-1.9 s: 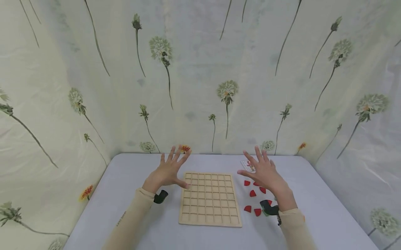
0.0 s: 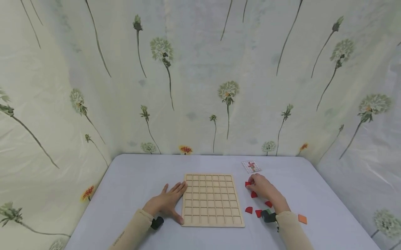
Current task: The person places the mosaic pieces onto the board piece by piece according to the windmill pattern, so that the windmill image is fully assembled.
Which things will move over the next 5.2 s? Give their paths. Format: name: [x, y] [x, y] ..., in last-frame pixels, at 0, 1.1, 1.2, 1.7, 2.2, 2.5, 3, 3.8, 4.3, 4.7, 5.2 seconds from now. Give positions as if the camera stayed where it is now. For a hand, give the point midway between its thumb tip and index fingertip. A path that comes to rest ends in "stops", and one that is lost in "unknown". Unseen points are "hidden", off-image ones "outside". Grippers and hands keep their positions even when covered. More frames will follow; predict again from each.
red quarter-circle mosaic piece: [248, 184] [244, 182] [244, 182] [244, 184] [244, 184] [244, 183] [243, 183] [239, 179] [227, 175] [219, 175] [214, 178]
right hand: [253, 183] [249, 182] [249, 182] [253, 175] [251, 178] [251, 180] [251, 181] [247, 177] [234, 174] [227, 174] [221, 176]

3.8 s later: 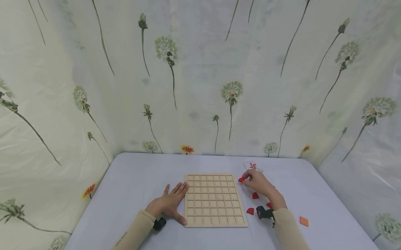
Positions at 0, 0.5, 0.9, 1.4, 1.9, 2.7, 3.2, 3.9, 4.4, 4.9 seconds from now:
red quarter-circle mosaic piece: [241, 180] [229, 176] [221, 176] [215, 178] [213, 181] stops
right hand: [249, 178] [236, 174] [228, 175] [223, 176] [220, 179] [218, 180] [219, 181] [218, 181] [220, 180] [242, 182]

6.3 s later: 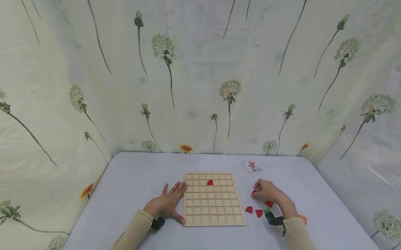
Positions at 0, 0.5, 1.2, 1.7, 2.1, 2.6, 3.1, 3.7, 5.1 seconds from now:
red quarter-circle mosaic piece: [254, 192] [252, 189] [249, 189] [249, 190] [249, 189] [248, 189] [246, 185] [228, 181] [210, 187]
right hand: [259, 190] [257, 188] [254, 187] [258, 181] [255, 186] [255, 188] [251, 183] [234, 180] [217, 185]

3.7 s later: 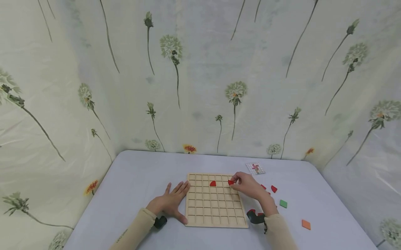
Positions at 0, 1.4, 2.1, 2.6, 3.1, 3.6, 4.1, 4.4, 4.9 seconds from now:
red quarter-circle mosaic piece: [231, 183] [213, 188] stops
right hand: [237, 182] [220, 186] [221, 186] [220, 186] [220, 186] [220, 185] [235, 178] [249, 177] [266, 178]

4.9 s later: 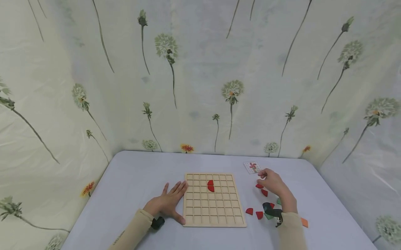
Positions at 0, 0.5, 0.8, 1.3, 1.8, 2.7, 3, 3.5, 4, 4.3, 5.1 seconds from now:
red quarter-circle mosaic piece: [259, 186] [259, 185] [258, 186] [255, 185] [256, 185] [255, 186] [254, 184] [251, 183] [246, 177] [233, 178] [219, 187]
right hand: [264, 177] [265, 183] [265, 184] [262, 185] [264, 172] [261, 182] [260, 183] [258, 183] [252, 176] [240, 177] [226, 185]

